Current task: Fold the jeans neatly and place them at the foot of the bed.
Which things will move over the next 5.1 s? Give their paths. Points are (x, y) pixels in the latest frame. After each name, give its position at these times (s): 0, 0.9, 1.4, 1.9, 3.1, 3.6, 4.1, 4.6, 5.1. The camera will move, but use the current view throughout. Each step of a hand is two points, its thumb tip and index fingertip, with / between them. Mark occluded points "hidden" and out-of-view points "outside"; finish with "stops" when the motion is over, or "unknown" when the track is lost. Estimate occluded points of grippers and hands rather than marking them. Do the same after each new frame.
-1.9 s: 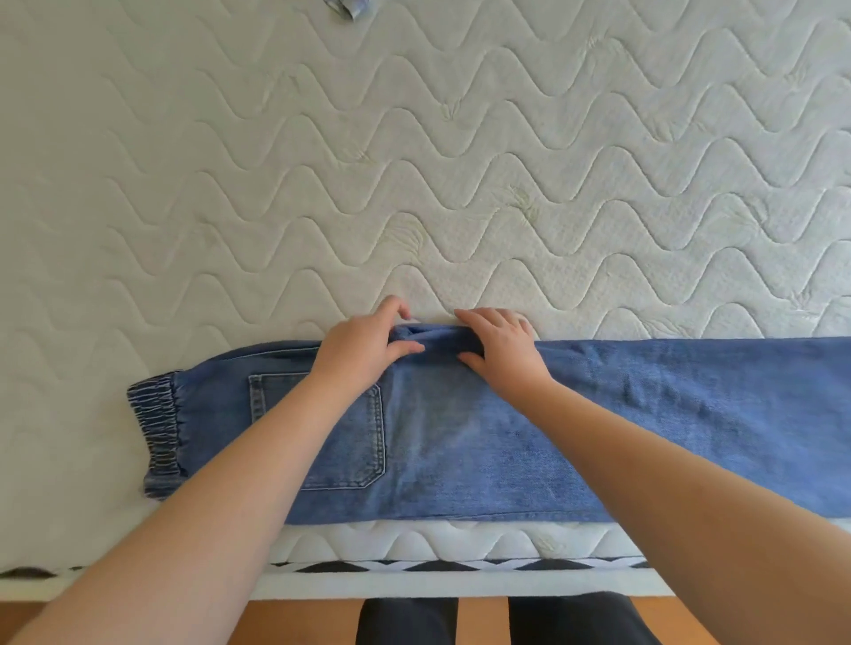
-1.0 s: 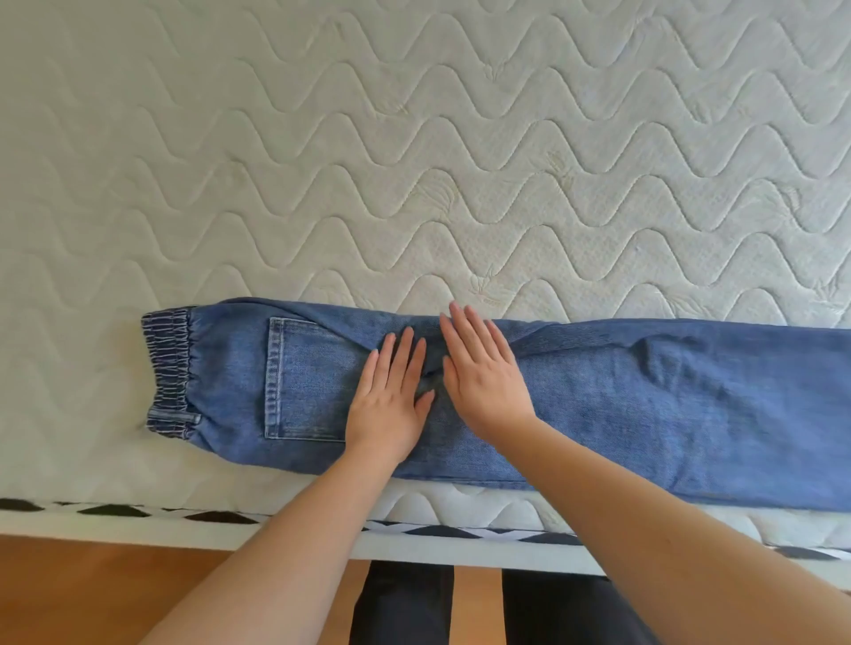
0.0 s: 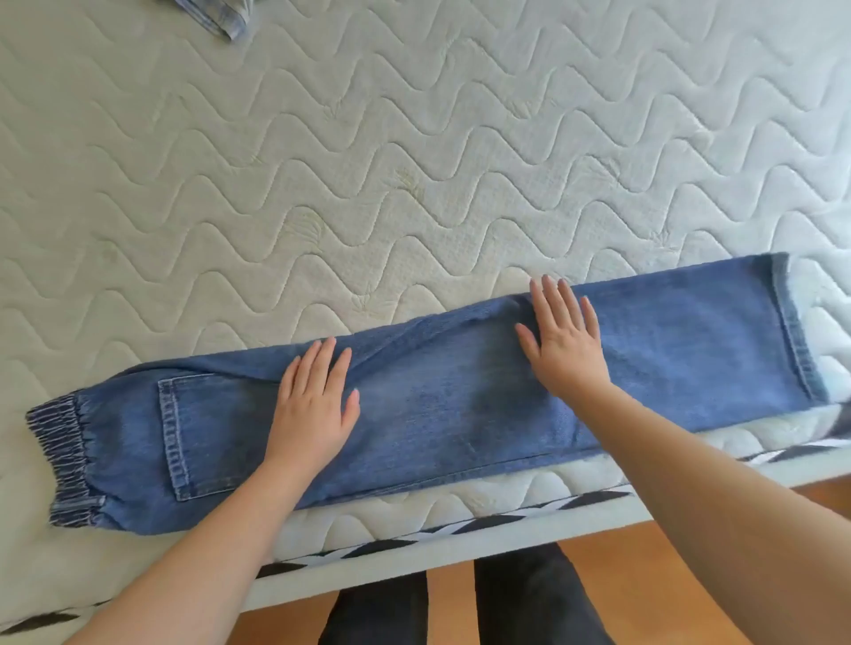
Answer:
blue denim jeans: (459, 392) (459, 392) (456, 359) (386, 402) (311, 428) (327, 423) (319, 420) (303, 421) (287, 417)
left hand: (352, 390)/(340, 358) (620, 390)/(628, 324) (616, 390)/(627, 325) (491, 366)/(503, 328) (270, 414)/(293, 384) (330, 396)/(301, 405) (320, 445)/(305, 442) (233, 453)/(232, 452) (101, 456)/(56, 453)
right hand: (522, 326)/(536, 284) (738, 331)/(794, 309) (759, 325)/(771, 320) (642, 338)/(662, 288) (301, 413)/(317, 359) (363, 406)/(353, 371) (325, 406)/(310, 363) (296, 445)/(286, 367) (288, 449)/(280, 360)

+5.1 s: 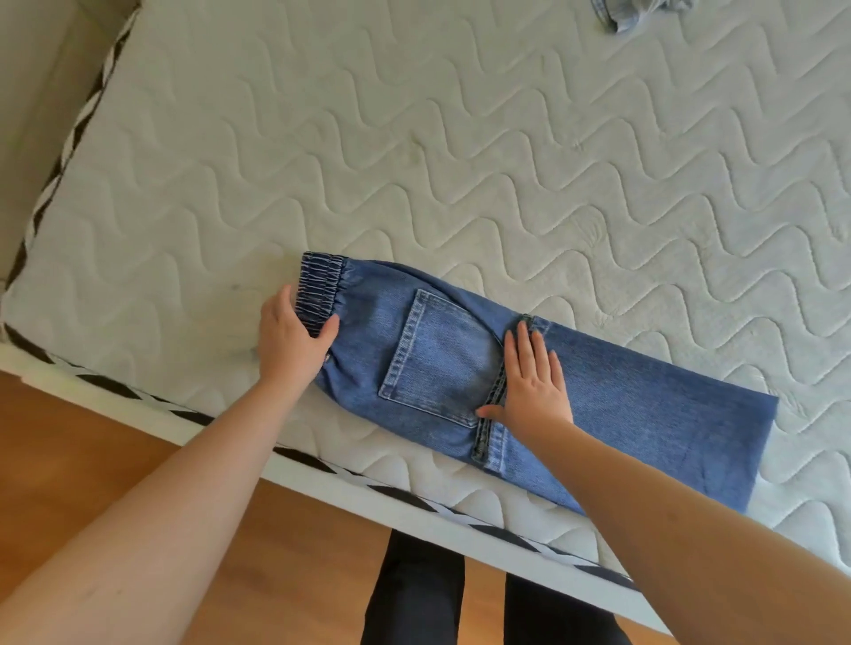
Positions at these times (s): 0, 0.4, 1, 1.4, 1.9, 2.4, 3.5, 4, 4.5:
blue denim jeans: (495, 379) (490, 377) (650, 434) (692, 462) (638, 449) (627, 448) (616, 431) (616, 431) (618, 438)
left hand: (336, 320)/(300, 296) (340, 316)/(336, 301) (530, 396)/(558, 289) (692, 464)/(715, 383) (696, 411)/(692, 385) (662, 407)/(652, 378) (589, 405)/(602, 359) (601, 406)/(608, 359) (535, 337)/(522, 359)
right hand: (473, 405)/(516, 329) (468, 404)/(516, 328) (470, 401)/(508, 327) (645, 450)/(640, 415) (703, 433)/(705, 425) (713, 442)/(736, 431) (648, 415)/(678, 381) (656, 413)/(686, 375) (751, 426)/(731, 457)

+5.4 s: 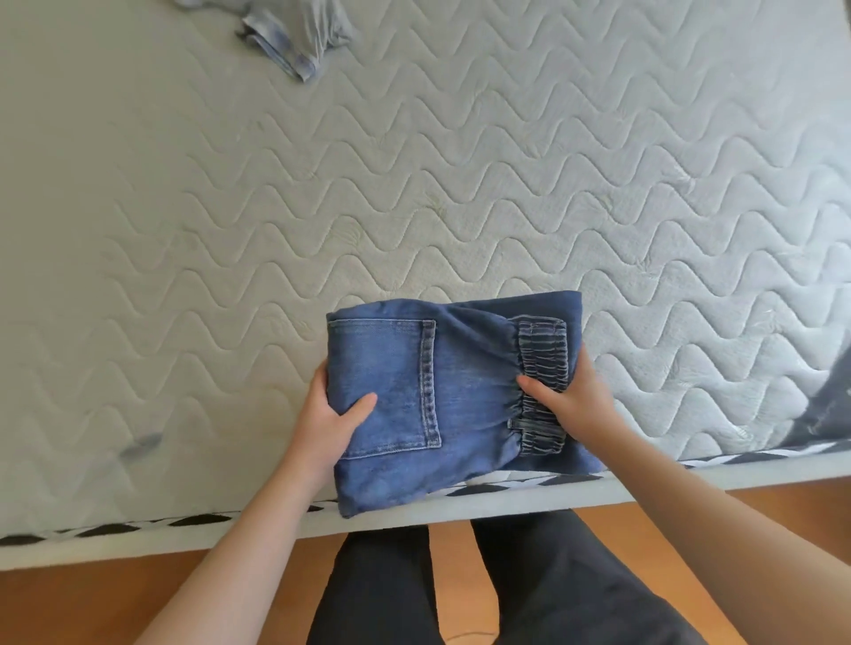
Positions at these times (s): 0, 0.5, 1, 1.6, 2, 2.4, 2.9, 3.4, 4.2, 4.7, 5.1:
blue denim jeans: (459, 395) (617, 476) outside hidden hidden hidden outside outside outside outside outside
left hand: (379, 394)/(350, 355) (439, 447)/(376, 340) outside unknown
right hand: (518, 377)/(549, 337) (759, 441)/(824, 394) outside unknown

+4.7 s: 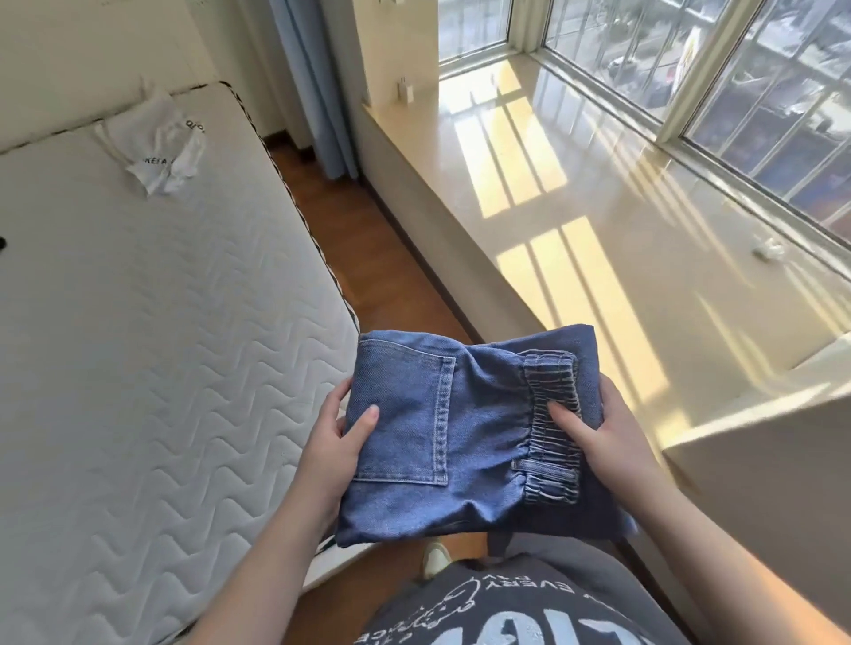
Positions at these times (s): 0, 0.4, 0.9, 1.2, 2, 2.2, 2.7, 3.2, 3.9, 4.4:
blue denim jeans: (479, 436) (488, 318) (412, 255) (358, 217) (280, 177) (259, 200) (225, 258) (225, 267) (233, 281) (244, 301)
left hand: (377, 409)/(364, 377) (396, 312)/(382, 282) (332, 268)/(312, 249) (287, 239)/(268, 213) (221, 183)/(194, 170) (202, 206)/(173, 192) (163, 265)/(145, 264) (168, 276)/(156, 275) (214, 297)/(185, 299) (260, 306)/(273, 317)
right hand: (548, 406)/(564, 373) (539, 288)/(545, 263) (448, 217)/(450, 199) (384, 174)/(390, 167) (302, 154)/(304, 153) (291, 180)/(294, 186) (258, 239)/(267, 242) (253, 252)/(265, 253) (250, 258)/(242, 245) (253, 275)/(264, 265)

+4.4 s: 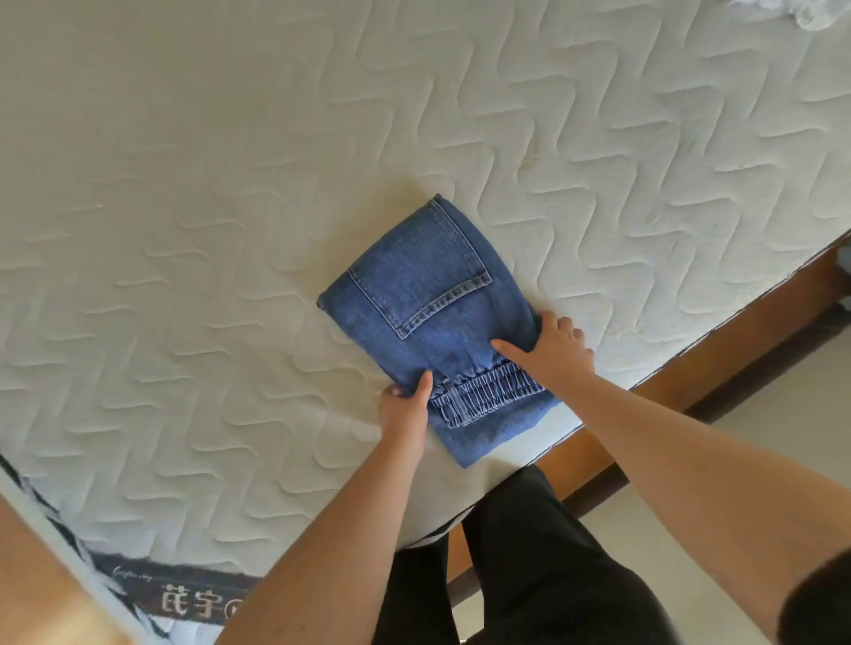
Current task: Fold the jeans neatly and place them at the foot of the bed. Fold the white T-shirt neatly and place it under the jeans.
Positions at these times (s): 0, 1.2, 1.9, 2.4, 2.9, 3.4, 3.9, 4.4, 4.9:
blue denim jeans: (441, 330) (450, 337) (436, 294) stops
left hand: (429, 374)/(419, 392) (448, 394)/(441, 356) outside/(396, 620) outside unknown
right hand: (492, 342)/(538, 322) (509, 376)/(510, 340) outside outside outside outside outside unknown

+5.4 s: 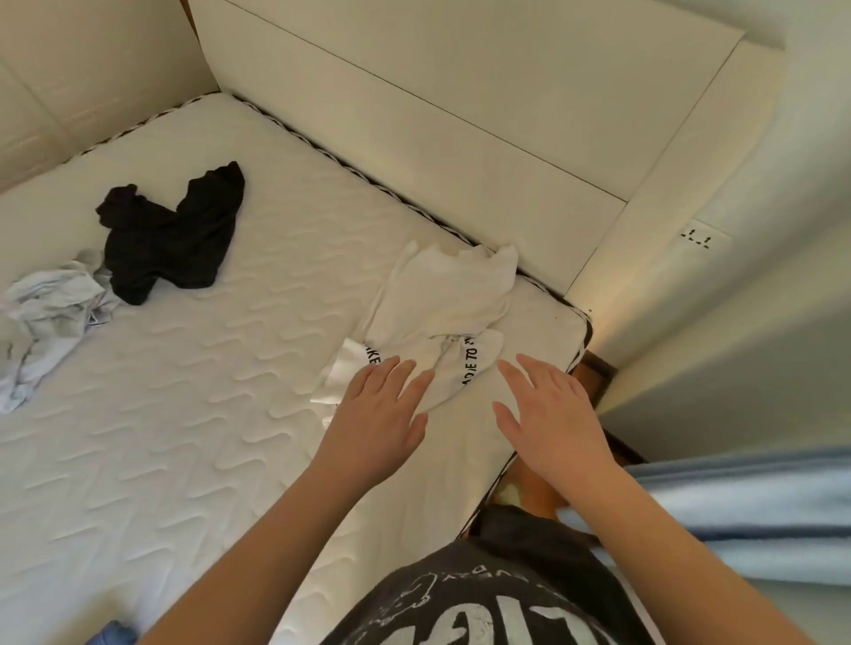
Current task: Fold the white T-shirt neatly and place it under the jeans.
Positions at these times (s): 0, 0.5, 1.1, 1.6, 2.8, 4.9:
white T-shirt with black lettering: (428, 319) (428, 319) (422, 320) (418, 302) (400, 376) (358, 386)
left hand: (418, 416)/(422, 375) (472, 281)/(471, 258) (471, 276)/(463, 259) (456, 242)/(463, 261) (404, 432)/(414, 410) (265, 349)/(292, 331)
right hand: (495, 400)/(502, 357) (529, 271)/(528, 253) (498, 257)/(504, 266) (476, 264)/(465, 260) (405, 352)/(404, 352) (381, 359)/(376, 370)

